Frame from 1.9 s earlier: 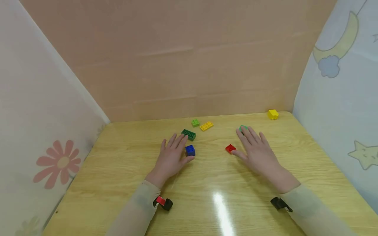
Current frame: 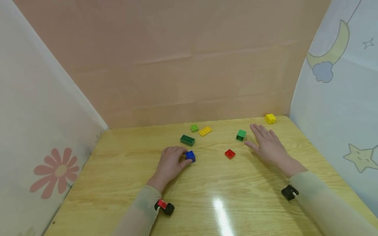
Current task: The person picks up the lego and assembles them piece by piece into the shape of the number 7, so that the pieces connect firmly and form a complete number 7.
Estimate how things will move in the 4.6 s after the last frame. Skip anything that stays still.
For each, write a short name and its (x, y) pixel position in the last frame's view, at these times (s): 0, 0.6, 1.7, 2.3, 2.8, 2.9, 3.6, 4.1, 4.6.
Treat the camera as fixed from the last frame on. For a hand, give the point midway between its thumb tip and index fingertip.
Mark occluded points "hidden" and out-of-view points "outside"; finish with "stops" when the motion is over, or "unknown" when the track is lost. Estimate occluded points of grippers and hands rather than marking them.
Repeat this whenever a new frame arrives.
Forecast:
blue square lego brick: (190, 157) (201, 158) (215, 163) stops
left hand: (193, 158) (203, 161) (218, 165) stops
right hand: (253, 134) (252, 134) (253, 128) (252, 129) (249, 130) (249, 130) (247, 132) (247, 135) (244, 135)

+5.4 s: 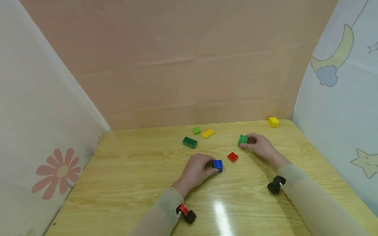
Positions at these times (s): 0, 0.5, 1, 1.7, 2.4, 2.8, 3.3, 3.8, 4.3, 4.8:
green square lego brick: (243, 140) (242, 140) (242, 140) (239, 143) (234, 146) (229, 150) (225, 154) (222, 157) (220, 160) (219, 160)
right hand: (247, 142) (246, 141) (245, 140) (243, 143) (238, 148) (234, 152) (229, 156) (225, 160) stops

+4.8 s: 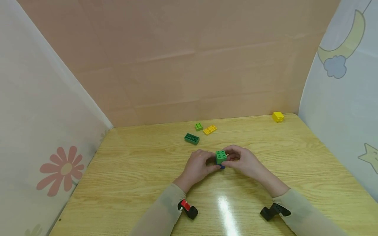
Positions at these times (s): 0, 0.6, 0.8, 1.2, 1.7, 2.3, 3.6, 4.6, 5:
right hand: (225, 159) (225, 159) (225, 159) (225, 159) (224, 160) (224, 161) (226, 162) (252, 137) (264, 127)

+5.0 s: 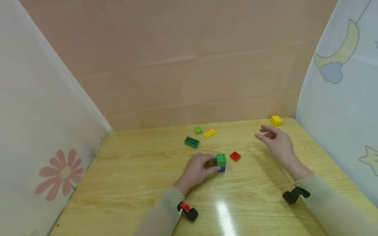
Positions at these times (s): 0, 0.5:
right hand: (263, 130) (275, 123)

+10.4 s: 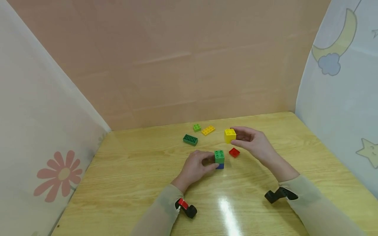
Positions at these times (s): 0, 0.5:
yellow square lego brick: (230, 136) (224, 143)
right hand: (235, 136) (228, 143)

